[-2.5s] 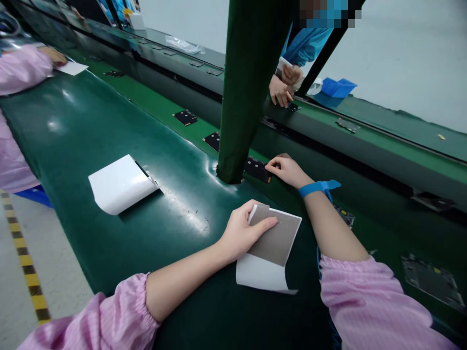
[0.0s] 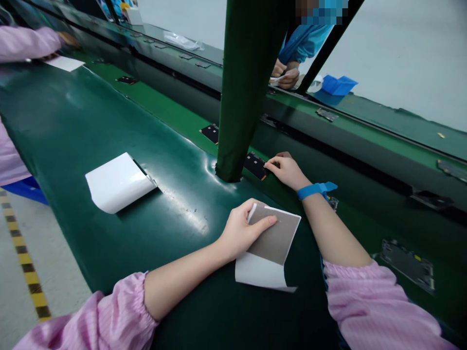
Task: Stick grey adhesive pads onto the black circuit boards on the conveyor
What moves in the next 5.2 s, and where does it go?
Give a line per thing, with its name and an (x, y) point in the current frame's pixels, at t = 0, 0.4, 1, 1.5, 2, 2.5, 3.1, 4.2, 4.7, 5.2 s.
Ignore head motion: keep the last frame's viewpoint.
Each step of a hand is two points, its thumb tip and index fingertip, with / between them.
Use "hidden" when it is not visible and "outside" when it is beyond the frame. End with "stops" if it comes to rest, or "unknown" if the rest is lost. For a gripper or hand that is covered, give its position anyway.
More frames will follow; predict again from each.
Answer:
black circuit board: (255, 165) (255, 165) (274, 177) (301, 182) (285, 181) (379, 240) stops
black circuit board: (211, 133) (211, 133) (211, 133) (211, 133) (211, 133) (211, 133) (211, 133) (211, 133) (291, 181) (325, 183)
right hand: (265, 164)/(265, 169) (272, 170)/(274, 170) (276, 188)/(287, 185) (309, 194)/(320, 184) (273, 186)/(280, 175) (265, 203)/(267, 207) (265, 201)/(268, 208) (288, 176)/(289, 179) (292, 200)/(302, 187) (316, 184)/(334, 171)

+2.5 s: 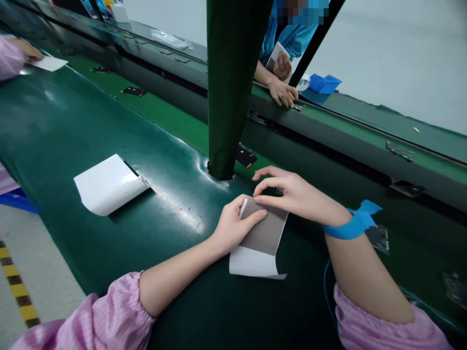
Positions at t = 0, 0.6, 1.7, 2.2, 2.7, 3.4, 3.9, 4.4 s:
grey adhesive pad sheet with white backing: (259, 234) (258, 235) (261, 235) (260, 234) (260, 237) (274, 266) (303, 285) (296, 274)
black circuit board: (246, 156) (246, 156) (246, 156) (281, 177) (311, 176) (303, 195) stops
left hand: (266, 210)/(257, 209) (266, 211)/(258, 210) (266, 211)/(259, 209) (266, 210)/(259, 209) (266, 211)/(258, 209) (284, 235)/(271, 231) (319, 262)/(303, 248) (312, 254)/(298, 236)
right hand: (255, 198)/(257, 202) (255, 196)/(259, 203) (278, 172)/(280, 175) (283, 194)/(292, 182) (303, 178)/(320, 165) (274, 225)/(268, 224) (334, 250)/(329, 229) (318, 248)/(330, 216)

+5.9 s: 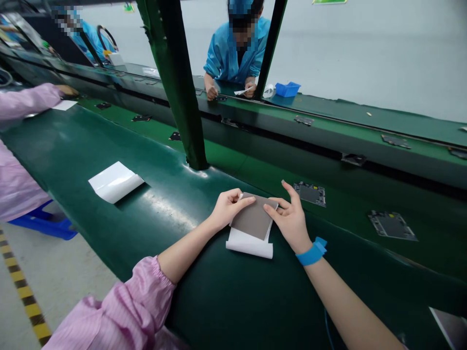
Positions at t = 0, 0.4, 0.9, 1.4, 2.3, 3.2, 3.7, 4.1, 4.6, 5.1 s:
grey adhesive pad sheet with white backing: (252, 225) (251, 225) (251, 226) (251, 226) (253, 223) (253, 222) (254, 221) (255, 219) (253, 217) (239, 207)
left hand: (256, 197)/(235, 205) (259, 204)/(255, 203) (258, 203)/(254, 207) (258, 203)/(254, 207) (254, 200)/(250, 202) (255, 199)/(252, 200) (256, 202)/(251, 204) (254, 202)/(250, 202) (254, 197)/(253, 197) (240, 186)/(236, 192)
right hand: (265, 203)/(280, 182) (265, 203)/(278, 183) (265, 204)/(276, 184) (265, 204)/(275, 185) (268, 201)/(279, 184) (269, 200)/(280, 183) (270, 200)/(280, 182) (270, 199)/(282, 182) (270, 199)/(281, 183) (265, 166)/(271, 170)

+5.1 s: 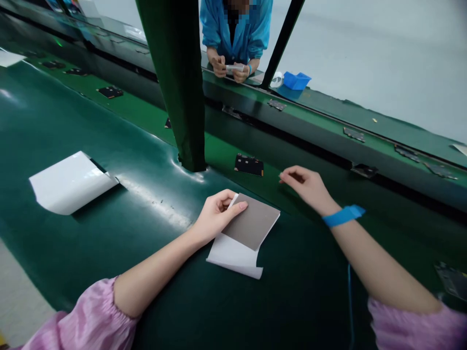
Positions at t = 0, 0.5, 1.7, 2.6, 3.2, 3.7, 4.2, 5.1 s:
black circuit board: (249, 165) (249, 165) (280, 182) (311, 198) (352, 220) stops
black circuit board: (168, 123) (168, 123) (168, 123) (168, 123) (168, 123) (168, 123) (168, 123) (248, 163)
right hand: (278, 175)/(281, 180) (265, 163)/(267, 168) (290, 189)/(291, 176) (297, 189)/(297, 189) (282, 192)/(284, 198) (243, 148)/(242, 150) (246, 151)/(247, 154) (266, 176)/(266, 162)

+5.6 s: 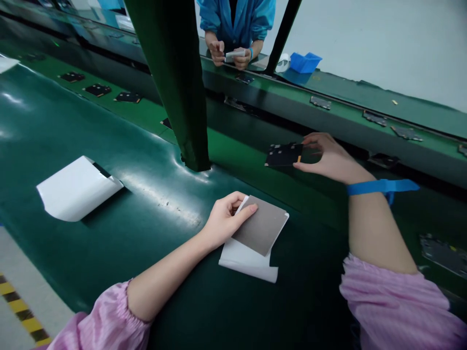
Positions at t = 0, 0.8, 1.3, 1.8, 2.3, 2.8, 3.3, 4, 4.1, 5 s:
grey adhesive pad sheet with white backing: (256, 234) (248, 217) (246, 214) (248, 210) (244, 211) (245, 213) stops
black circuit board: (283, 156) (336, 213) (336, 213) (336, 213) (336, 213) (336, 213) (336, 213) (336, 213) (336, 213) hidden
black circuit board: (166, 122) (166, 122) (166, 122) (166, 122) (166, 122) (166, 122) (166, 122) (166, 122) (166, 122) (279, 160)
left hand: (258, 205)/(252, 209) (241, 189)/(237, 193) (236, 186)/(233, 190) (247, 193)/(240, 187) (244, 192)/(240, 194) (245, 191)/(242, 187) (246, 191)/(243, 193) stops
right hand: (294, 164)/(301, 147) (265, 185)/(266, 187) (269, 168)/(269, 173) (260, 185)/(252, 155) (257, 187)/(248, 157) (254, 190)/(246, 160) (245, 147)/(246, 150) (247, 154)/(250, 158) (249, 155)/(251, 156) (289, 157)/(304, 144)

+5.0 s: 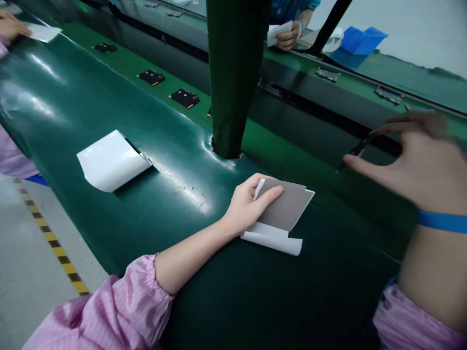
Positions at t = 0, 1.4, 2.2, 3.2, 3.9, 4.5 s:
grey adhesive pad sheet with white backing: (280, 212) (276, 210) (278, 211) (276, 210) (274, 205) (274, 205)
black circuit board: (353, 156) hidden hidden hidden hidden (451, 243)
black circuit board: (209, 112) (209, 112) (261, 134) (319, 145) (304, 162) (304, 162)
left hand: (282, 188)/(278, 188) (279, 184)/(274, 185) (280, 184)/(276, 186) (279, 181)/(273, 184) (274, 175)/(264, 179) (273, 177)/(267, 180)
right hand: (337, 154)/(358, 140) (254, 121)/(256, 126) (267, 132)/(268, 125) (310, 144)/(323, 128) (285, 172)/(287, 178) (272, 141)/(271, 146)

